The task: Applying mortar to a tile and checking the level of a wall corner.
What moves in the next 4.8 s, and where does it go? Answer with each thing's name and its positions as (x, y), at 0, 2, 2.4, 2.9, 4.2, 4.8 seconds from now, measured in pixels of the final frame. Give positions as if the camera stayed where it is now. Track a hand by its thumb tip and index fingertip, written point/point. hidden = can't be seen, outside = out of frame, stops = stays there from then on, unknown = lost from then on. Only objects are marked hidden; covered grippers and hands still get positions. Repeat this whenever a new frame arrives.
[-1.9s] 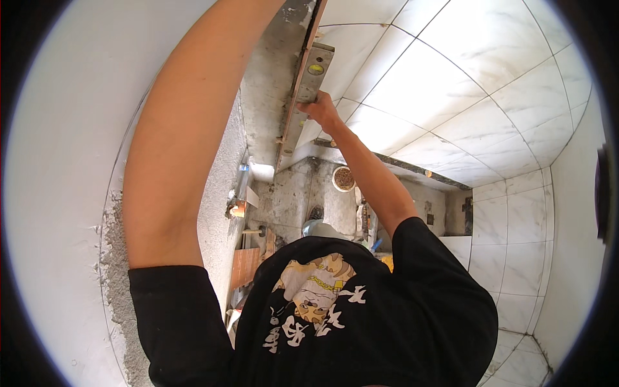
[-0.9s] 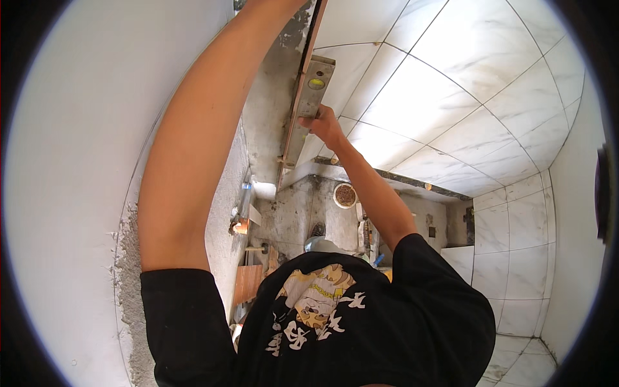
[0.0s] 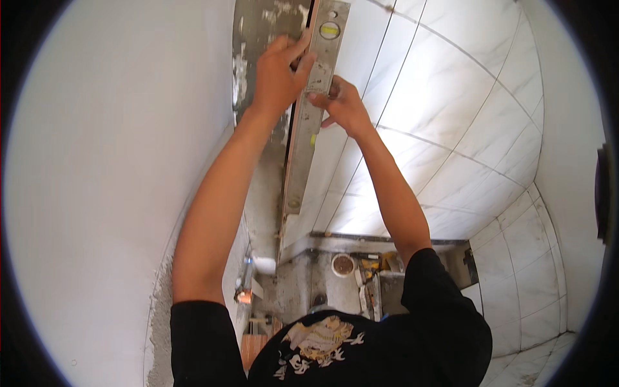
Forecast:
metal spirit level: (309, 121) (313, 109) (314, 107) (441, 51) (323, 93) (322, 89)
right hand: (309, 99)/(314, 88) (314, 82)/(318, 65) (315, 82)/(320, 67) (417, 60)/(421, 56) (306, 129)/(308, 125) (303, 128)/(308, 124)

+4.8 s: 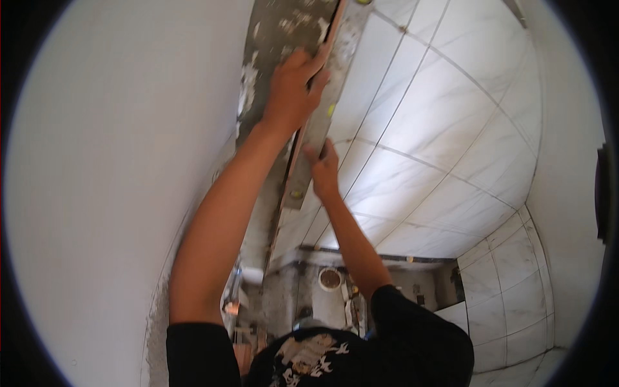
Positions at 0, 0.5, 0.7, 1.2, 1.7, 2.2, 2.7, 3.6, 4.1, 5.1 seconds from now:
metal spirit level: (326, 104) (328, 97) (326, 99) (326, 99) (350, 34) outside outside outside outside outside
right hand: (304, 143)/(308, 139) (302, 148)/(305, 143) (301, 149)/(305, 143) (301, 149)/(305, 141) (328, 77)/(327, 74) outside outside outside outside outside

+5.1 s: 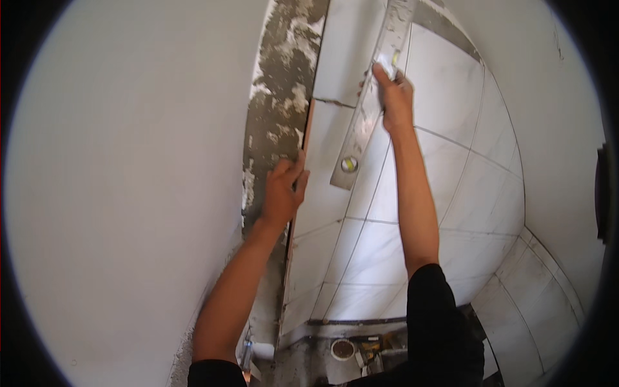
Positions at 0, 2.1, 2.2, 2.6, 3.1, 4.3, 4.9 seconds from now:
metal spirit level: (385, 64) (259, 362) stops
narrow tile strip with terracotta back: (307, 169) hidden (261, 254) (277, 210) (274, 188) (356, 324) (369, 364)
right hand: (376, 66)/(375, 69) (257, 362)/(259, 358) (254, 361)/(257, 357) outside (359, 338)/(362, 341) (366, 375)/(358, 379) outside

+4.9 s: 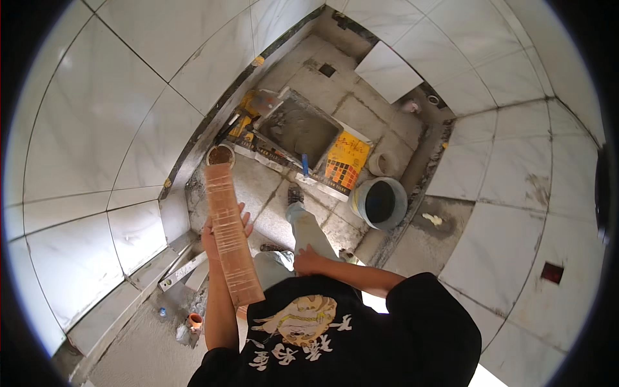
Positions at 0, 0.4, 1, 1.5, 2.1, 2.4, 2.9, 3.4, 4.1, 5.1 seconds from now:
narrow tile strip with terracotta back: (230, 235) (249, 191) (251, 153) (249, 148) (257, 140) stops
blue-handled trowel: (305, 160) (305, 160) (305, 160) (305, 160) (306, 137) (294, 121) (296, 131) (293, 133) (289, 137) (293, 138)
left hand: (209, 217)/(229, 203) (232, 177)/(251, 168) (237, 147)/(250, 137) (235, 140)/(246, 131) (244, 132)/(256, 124) stops
right hand: (296, 274)/(300, 268) (311, 263)/(317, 264) (271, 102)/(271, 105) (288, 106)/(294, 109) (308, 143)/(312, 140) (300, 125)/(303, 121) (299, 134)/(306, 138) (296, 133)/(305, 136) (292, 139)/(299, 139) (296, 143)/(303, 140)

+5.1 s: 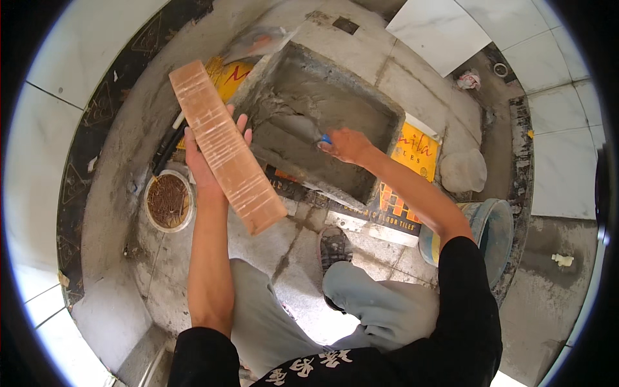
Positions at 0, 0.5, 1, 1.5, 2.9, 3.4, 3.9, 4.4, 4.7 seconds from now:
narrow tile strip with terracotta back: (224, 148) (220, 155) (228, 151) (225, 151) (246, 140) (244, 141) (280, 136) (262, 128) (261, 132)
blue-handled trowel: (319, 136) (321, 127) (317, 125) (330, 129) (356, 138) (340, 146) (287, 118) (252, 147) (263, 153)
left hand: (188, 130)/(217, 108) (184, 134)/(213, 111) (190, 130)/(221, 108) (188, 133)/(218, 112) (209, 120)/(243, 106) (216, 123)/(248, 111) (250, 126)/(281, 113) (237, 126)/(267, 109) (229, 125)/(259, 110)
right hand: (323, 149)/(333, 142) (327, 137)/(340, 129) (319, 130)/(334, 133) (331, 136)/(344, 133) (355, 140)/(368, 140) (341, 137)/(346, 149) (299, 126)/(304, 121) (280, 157)/(292, 135) (301, 155)/(311, 134)

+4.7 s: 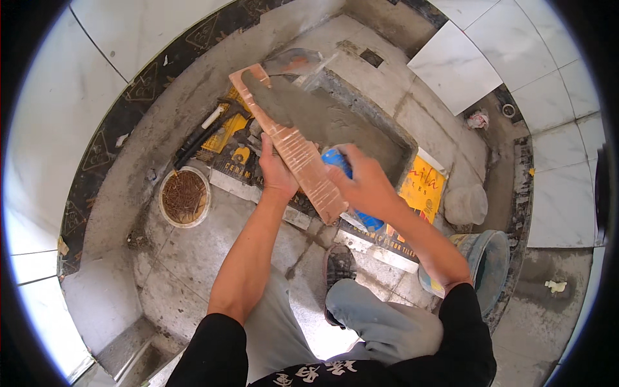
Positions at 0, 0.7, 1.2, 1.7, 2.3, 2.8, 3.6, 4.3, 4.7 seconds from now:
narrow tile strip with terracotta back: (289, 144) (264, 148) (275, 148) (275, 147) (267, 146) (286, 139) (264, 139) (262, 144) hidden
blue-handled trowel: (327, 151) (339, 152) (349, 155) (350, 151) (341, 159) (349, 169) (373, 163) (349, 168) (351, 162)
left hand: (260, 133)/(290, 124) (237, 131)/(268, 122) (246, 128)/(278, 120) (244, 128)/(275, 119) (236, 129)/(269, 118) (259, 130)/(281, 117) (237, 127)/(259, 112) (234, 128)/(256, 114) unknown
right hand: (330, 168)/(338, 151) (345, 164)/(350, 157) (351, 166)/(355, 161) (353, 158)/(362, 159) (344, 155)/(344, 166) (355, 184)/(357, 180) (376, 179)/(380, 170) (354, 179)/(357, 170) (359, 172)/(359, 160)

